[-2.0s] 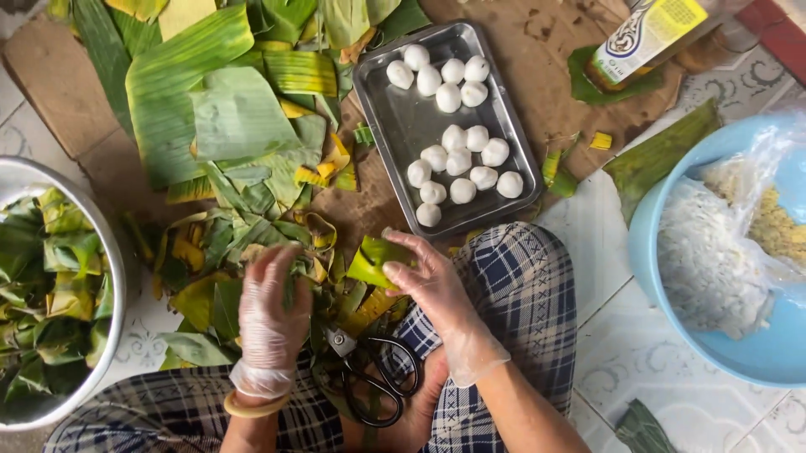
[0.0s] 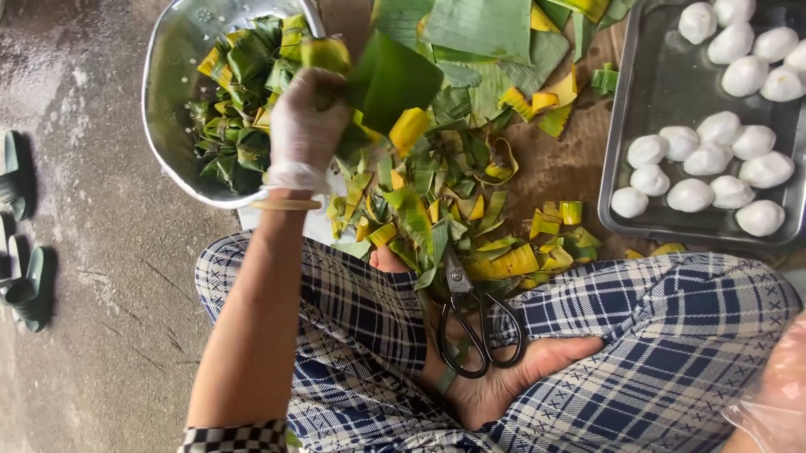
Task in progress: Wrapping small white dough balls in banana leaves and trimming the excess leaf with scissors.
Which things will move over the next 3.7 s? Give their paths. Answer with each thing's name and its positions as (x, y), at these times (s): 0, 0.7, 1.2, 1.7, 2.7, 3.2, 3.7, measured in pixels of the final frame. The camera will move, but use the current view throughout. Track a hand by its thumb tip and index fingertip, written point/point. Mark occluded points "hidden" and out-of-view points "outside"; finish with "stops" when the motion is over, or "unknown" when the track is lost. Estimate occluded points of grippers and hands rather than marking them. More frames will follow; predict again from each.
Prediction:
folded banana leaf parcel: hidden outside outside outside hidden hidden (769, 280)
dark green banana leaf piece: (393, 81) (437, 90) stops
left hand: (352, 105)/(346, 83) (461, 237)/(475, 183) (518, 289)/(551, 242) (601, 282)/(639, 266) outside outside unknown

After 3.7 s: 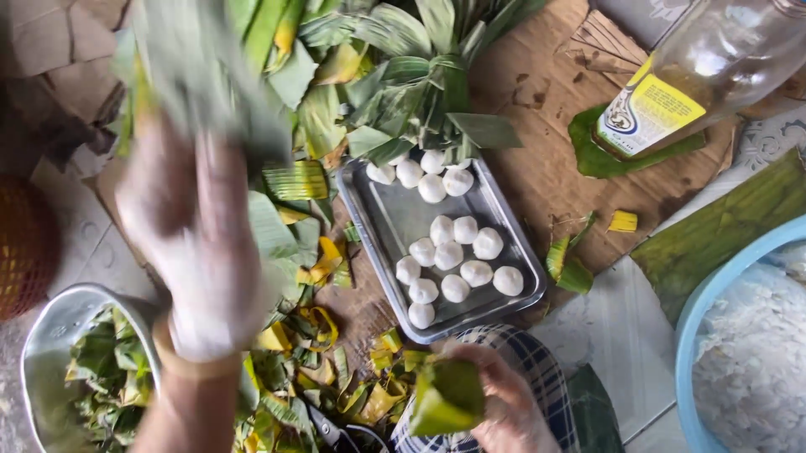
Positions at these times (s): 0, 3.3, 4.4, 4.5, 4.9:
folded banana leaf parcel: (446, 395) (402, 398) outside (319, 449) (328, 442)
right hand: (470, 401)/(456, 354) (428, 410)/(416, 368) (344, 446)/(314, 429) (349, 435)/(321, 433) (347, 449)/(340, 442)

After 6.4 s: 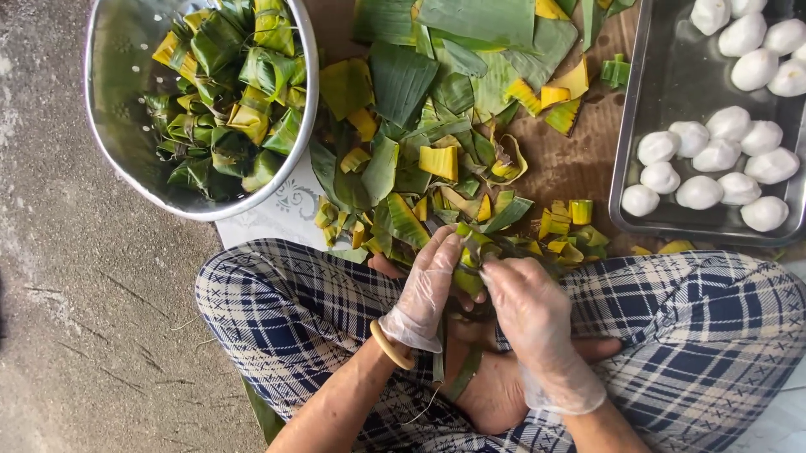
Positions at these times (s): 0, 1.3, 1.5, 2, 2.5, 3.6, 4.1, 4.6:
folded banana leaf parcel: (471, 262) (99, 102) (123, 68) stops
dark green banana leaf piece: (402, 83) (402, 83) (402, 83) (402, 83) (407, 83) (450, 184) (194, 215) (292, 256)
black-handled scissors: (506, 312) (506, 312) (506, 312) (506, 312) (506, 312) (506, 312) (536, 349) (375, 367)
long grey-green wilted leaf: hidden (445, 286) (445, 286) (445, 286) (445, 286) (445, 286) (445, 286) (420, 225)
left hand: (461, 236)/(465, 223) (101, 106)/(102, 97) (143, 107)/(115, 78) (88, 78)/(44, 19) (376, 67)/(385, 41) (423, 176)/(432, 169) (153, 235)/(155, 216) (266, 288)/(278, 258)
right hand: (488, 275)/(486, 266) (570, 250)/(562, 244) (575, 264)/(566, 257) (487, 282)/(487, 264) (495, 337)/(491, 279) (498, 292)/(499, 259) (539, 314)/(576, 277) (587, 354)/(395, 366)

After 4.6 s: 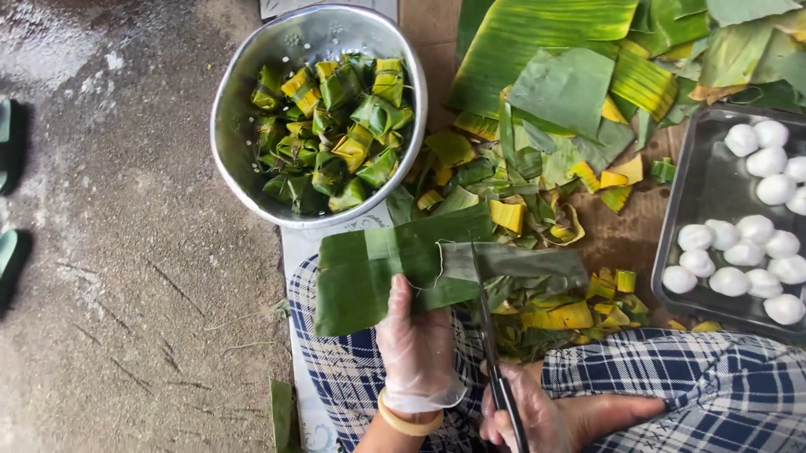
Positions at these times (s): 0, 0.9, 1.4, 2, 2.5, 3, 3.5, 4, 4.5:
dark green banana leaf piece: (401, 268) (402, 162) (502, 189) (502, 192) (541, 276) (546, 306) (640, 312) (653, 304) (626, 298)
square banana leaf piece: (562, 91) (562, 91) (565, 107) (612, 174) (558, 202) (601, 263) (732, 253) (754, 255) (712, 252)
large yellow-edged banana leaf: (523, 44) (523, 44) (523, 44) (523, 44) (523, 44) (523, 44) (566, 23) (533, 219) (540, 223)
black-handled scissors: (495, 365) (509, 379) stops
long grey-green wilted leaf: (510, 266) (624, 120) stops
left hand: (397, 286)/(403, 265) (437, 173)/(425, 144) (515, 190)/(506, 176) (515, 198)/(514, 192) (510, 211)/(535, 201) (563, 257)/(571, 240) (485, 34)/(491, 19) (490, 308)/(516, 291) (545, 296)/(594, 271)
right hand: (653, 395)/(494, 375) (569, 432)/(550, 352) (562, 142)/(574, 125) (656, 246)/(642, 200) (599, 251)/(592, 214) (613, 291)/(612, 273) (724, 295)/(742, 269) (750, 291)/(774, 265) (713, 276)/(724, 269)

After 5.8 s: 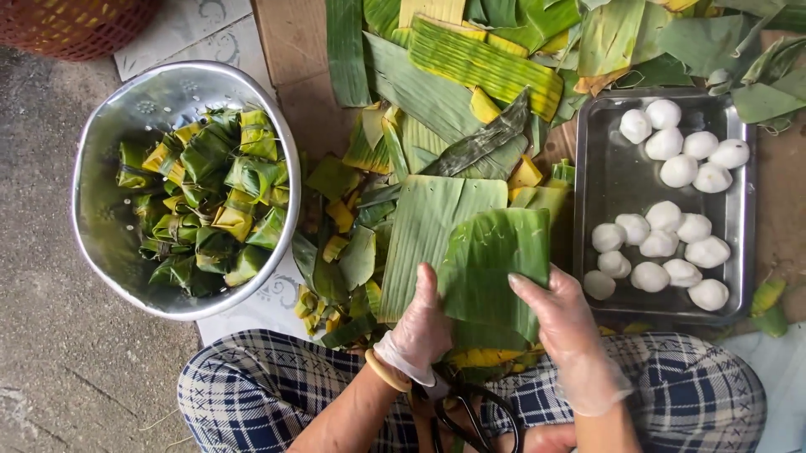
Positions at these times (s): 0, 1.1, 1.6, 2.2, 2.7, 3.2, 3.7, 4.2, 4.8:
dark green banana leaf piece: (485, 335) (444, 304) (455, 309) (464, 315) (462, 318) (462, 327) (451, 338) (448, 325) (450, 337)
square banana leaf piece: (495, 267) (424, 240) (436, 247) (448, 254) (445, 257) (446, 255) (448, 270) (459, 257) (465, 265)
white dough ball: (608, 237) (595, 194) (595, 185) (594, 190) (601, 196) (447, 278) (451, 287) (448, 279) (460, 292)
left hand: (425, 264)/(481, 265) (418, 266)/(417, 247) (430, 273)/(430, 249) (442, 278)/(443, 257) (441, 293)/(446, 260) (437, 296)/(441, 258) (447, 278)/(440, 273) (444, 274)/(437, 266) (462, 292)/(454, 279)
right hand: (507, 282)/(509, 268) (581, 205)/(589, 172) (603, 187)/(591, 170) (588, 195)/(586, 177) (596, 203)/(585, 184) (476, 283)/(482, 228) (470, 299)/(469, 279) (503, 272)/(510, 245) (465, 313)/(467, 289)

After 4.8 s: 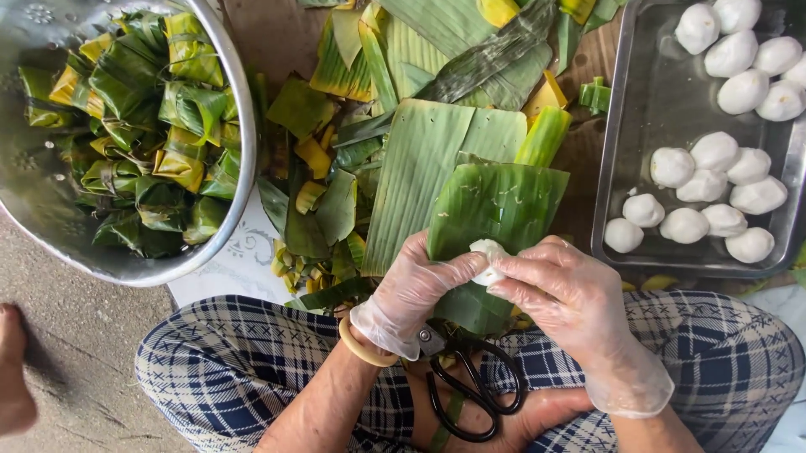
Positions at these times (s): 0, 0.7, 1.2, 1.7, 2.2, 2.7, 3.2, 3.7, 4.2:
dark green banana leaf piece: (474, 317) (493, 319) (476, 306) (474, 306) (470, 290) (480, 294) (479, 302) (475, 305) (464, 297)
square banana leaf piece: (496, 229) (492, 226) (475, 229) (496, 209) (467, 204) (478, 211) (482, 216) (473, 227) (450, 234)
white dough ball: (487, 262) (491, 258) (474, 254) (484, 241) (666, 126) (656, 136) (477, 237) (469, 240) hidden
left hand: (492, 264)/(481, 245) (485, 258)/(476, 230) (476, 254)/(466, 231) (458, 246)/(467, 228) (437, 236)/(449, 210) (447, 239)/(458, 206) (446, 243)/(462, 221) (486, 258)/(478, 231) (459, 240)/(451, 223)
right hand: (494, 289)/(498, 262) (534, 254)/(554, 186) (495, 270)/(500, 253) (476, 265)/(495, 218) (654, 150)/(666, 111) (660, 147)/(663, 116) (518, 247)/(540, 169) (495, 276)/(487, 238) (491, 271)/(461, 240)

